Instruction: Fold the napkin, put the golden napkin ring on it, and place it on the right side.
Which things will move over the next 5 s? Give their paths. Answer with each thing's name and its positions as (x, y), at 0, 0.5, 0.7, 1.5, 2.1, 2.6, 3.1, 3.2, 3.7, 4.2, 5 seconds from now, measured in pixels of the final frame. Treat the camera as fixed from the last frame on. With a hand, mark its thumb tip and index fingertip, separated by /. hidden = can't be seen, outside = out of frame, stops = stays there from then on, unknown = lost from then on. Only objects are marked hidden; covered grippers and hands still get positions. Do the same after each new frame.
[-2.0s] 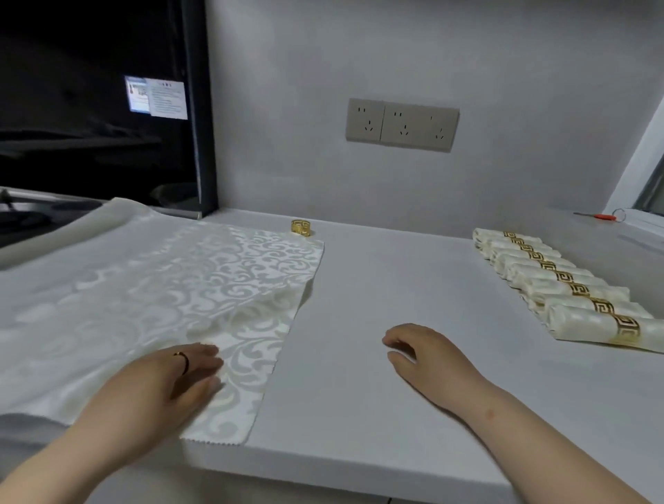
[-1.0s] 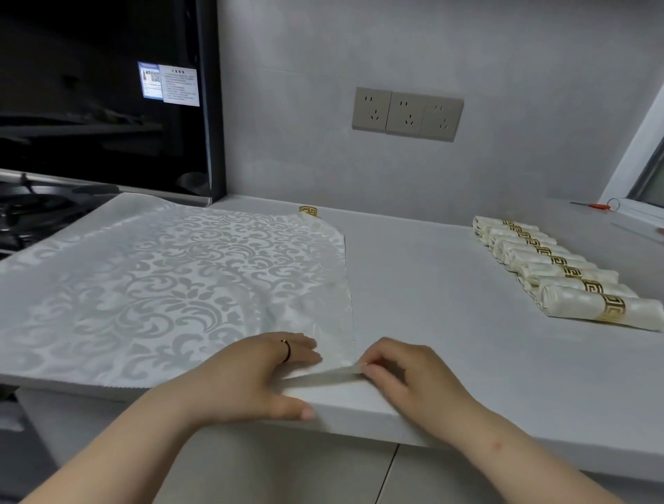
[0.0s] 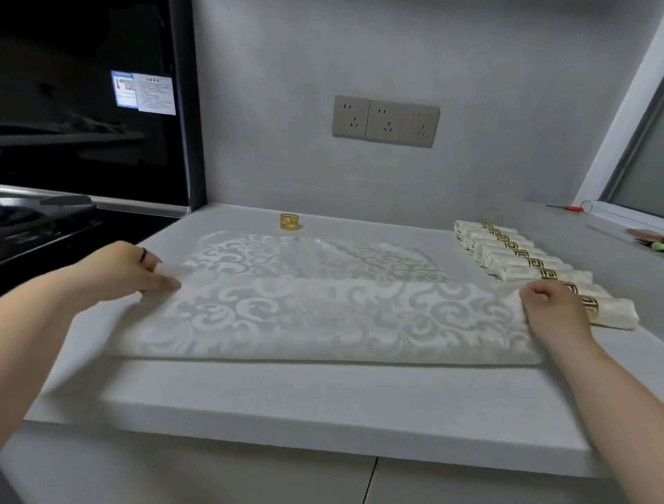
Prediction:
white patterned napkin: (327, 301) (313, 290) (315, 288) (314, 271) (304, 285) (295, 283) (301, 284) (307, 287) (301, 280) (295, 274) (312, 285)
left hand: (179, 287)/(146, 293) (196, 267)/(186, 270) (199, 265)/(190, 266) (309, 304)/(304, 280) (210, 288)/(198, 265) (209, 287)/(199, 261) (298, 282)/(293, 260) (307, 294)/(304, 271) (310, 308)/(314, 278) (310, 309)/(317, 278) (200, 276)/(210, 283)
right hand: (527, 287)/(517, 287) (461, 273)/(457, 281) (456, 276)/(451, 279) (309, 301)/(303, 279) (376, 277)/(378, 273) (297, 269)/(300, 269) (291, 262)/(293, 269) (291, 263)/(293, 268) (342, 243)/(343, 233) (342, 225)/(338, 229) (363, 293)/(363, 301)

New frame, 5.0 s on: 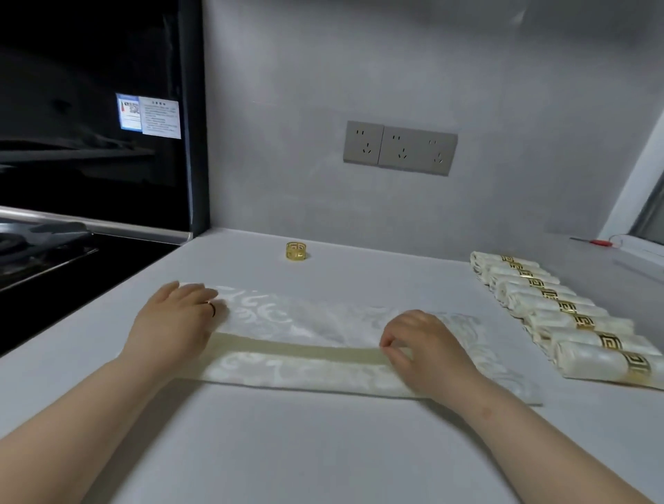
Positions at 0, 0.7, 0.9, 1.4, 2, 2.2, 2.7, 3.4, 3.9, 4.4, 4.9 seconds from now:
white patterned napkin: (322, 338) (332, 349) (335, 350) (340, 353) (333, 363) (330, 363) (314, 370) (316, 361) (317, 340) (326, 348) (342, 347)
left hand: (194, 325)/(205, 330) (273, 319)/(278, 303) (328, 300)/(322, 274) (331, 328)/(330, 304) (326, 344)/(328, 317) (323, 356)/(322, 322) (310, 346)/(299, 308) (205, 318)/(199, 292) (185, 316)/(197, 304) (185, 291)/(186, 284) (198, 312)/(190, 302)
right hand: (381, 350)/(381, 359) (379, 355)/(369, 358) (380, 359)/(369, 360) (423, 374)/(403, 370) (483, 378)/(467, 390) (541, 441)/(507, 414) (305, 321)/(313, 306) (424, 329)/(453, 311) (265, 379)/(285, 380) (270, 404)/(273, 411) (273, 362)/(260, 334)

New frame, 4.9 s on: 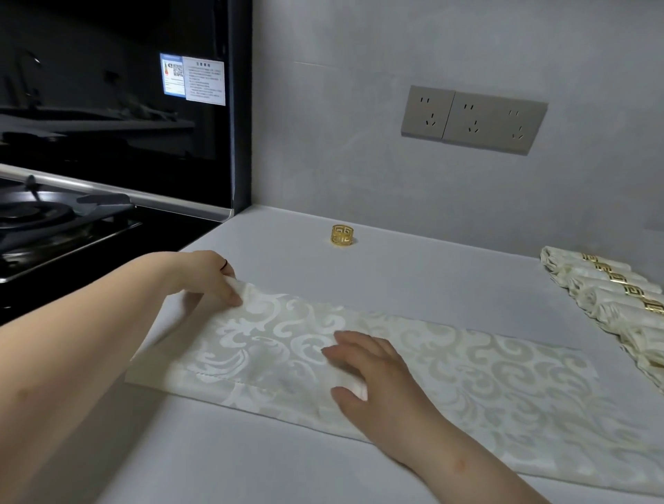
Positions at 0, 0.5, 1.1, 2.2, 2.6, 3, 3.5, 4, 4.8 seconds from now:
white patterned napkin: (399, 353) (401, 362) (349, 426) (457, 411) (448, 414) (482, 399) (441, 415) (428, 416) (467, 501)
left hand: (242, 300)/(233, 289) (205, 325)/(156, 311) (362, 207)/(345, 227) outside/(469, 434) outside/(421, 471) outside/(450, 426) outside (364, 475)/(371, 494) outside
right hand: (327, 371)/(312, 335) (318, 381)/(320, 330) (411, 217)/(383, 247) (512, 379)/(511, 382) (512, 377)/(535, 394) (414, 397)/(413, 345) (505, 386)/(501, 338) (428, 362)/(425, 331) outside/(527, 452)

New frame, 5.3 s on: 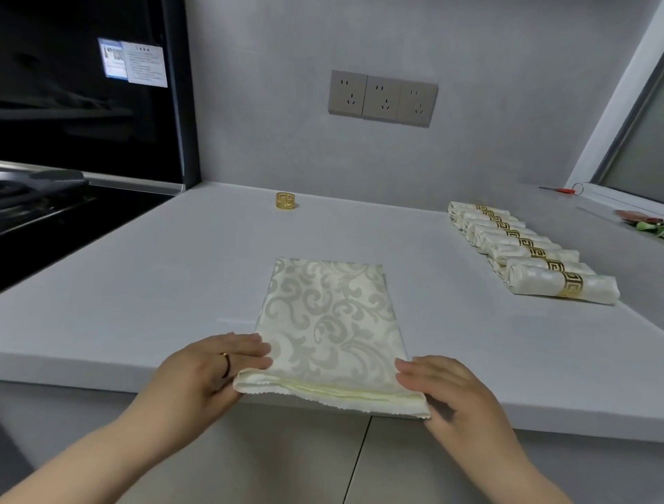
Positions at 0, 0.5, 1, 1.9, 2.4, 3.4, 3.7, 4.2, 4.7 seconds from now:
white patterned napkin: (330, 333) (326, 319) (325, 317) (327, 311) (332, 296) (333, 288) (333, 296) (333, 293) (330, 298)
left hand: (265, 371)/(289, 366) (260, 332)/(251, 346) (268, 323)/(252, 325) (264, 345)/(280, 331) (289, 278)/(262, 298) (280, 296)/(289, 277) (283, 278)/(279, 278) (302, 314)/(306, 282) (291, 289)/(295, 272)
right hand: (409, 402)/(383, 372) (387, 349)/(394, 371) (390, 332)/(404, 346) (394, 375)/(369, 337) (385, 295)/(403, 316) (385, 306)/(378, 304) (387, 284)/(397, 286) (365, 317)/(362, 284) (375, 293)/(374, 284)

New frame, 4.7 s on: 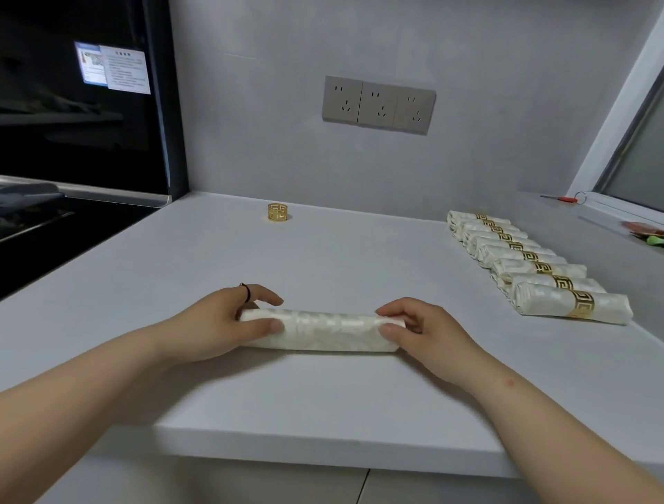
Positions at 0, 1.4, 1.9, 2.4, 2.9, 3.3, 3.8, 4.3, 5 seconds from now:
white patterned napkin: (325, 331) (343, 321) (275, 313) (158, 268) (152, 267) (154, 270) (269, 248) (283, 265) (277, 267)
golden napkin ring: (277, 212) (277, 212) (277, 212) (277, 212) (271, 211) (285, 219) (315, 255) (311, 248) (299, 257)
left hand: (281, 324)/(285, 303) (369, 326)/(357, 289) (371, 324)/(358, 305) (248, 257)/(234, 254) (246, 256)/(230, 254) (245, 252)/(231, 250) (286, 247)/(273, 247) (303, 261)/(298, 257) (299, 267)/(290, 234)
right hand: (374, 323)/(373, 316) (365, 329)/(361, 323) (361, 318)/(363, 312) (315, 243)/(313, 237) (281, 215)/(278, 212) (292, 221)/(292, 223) (315, 261)/(319, 259) (311, 259)/(317, 262) (303, 264)/(312, 267)

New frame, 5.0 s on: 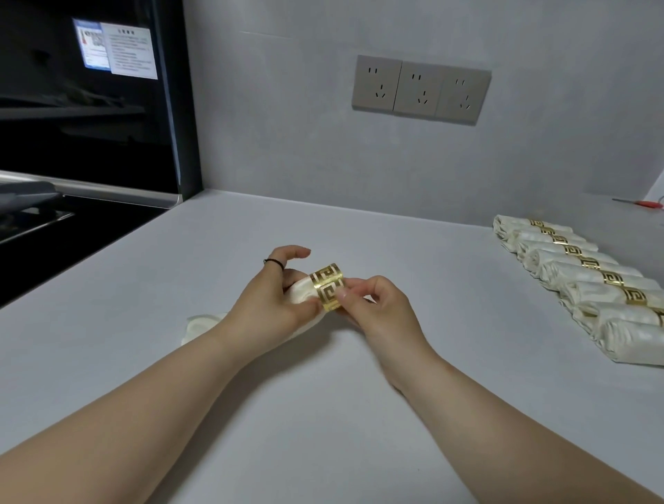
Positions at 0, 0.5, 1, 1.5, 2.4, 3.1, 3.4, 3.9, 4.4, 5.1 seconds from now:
white patterned napkin: (299, 296) (220, 321) (323, 307) (312, 317) (317, 320) (327, 328) (335, 327) (338, 325) (477, 352) outside
golden napkin ring: (329, 287) (326, 303) (313, 309) (308, 318) (314, 321) (341, 326) (349, 327) (347, 325) (517, 360) outside
left hand: (328, 296)/(317, 253) (347, 326)/(335, 294) (332, 333)/(326, 288) (324, 335)/(312, 303) (333, 339)/(324, 295) (288, 369)/(295, 324) (292, 369)/(297, 314) (288, 343)/(305, 300) (425, 369)/(427, 310) outside/(641, 347)
right hand: (332, 291)/(345, 297) (338, 294)/(331, 298) (356, 297)/(363, 302) (368, 305)/(368, 310) (360, 324)/(357, 273) (317, 343)/(314, 293) (327, 350)/(322, 288) (381, 336)/(371, 286) (533, 352)/(509, 318) outside

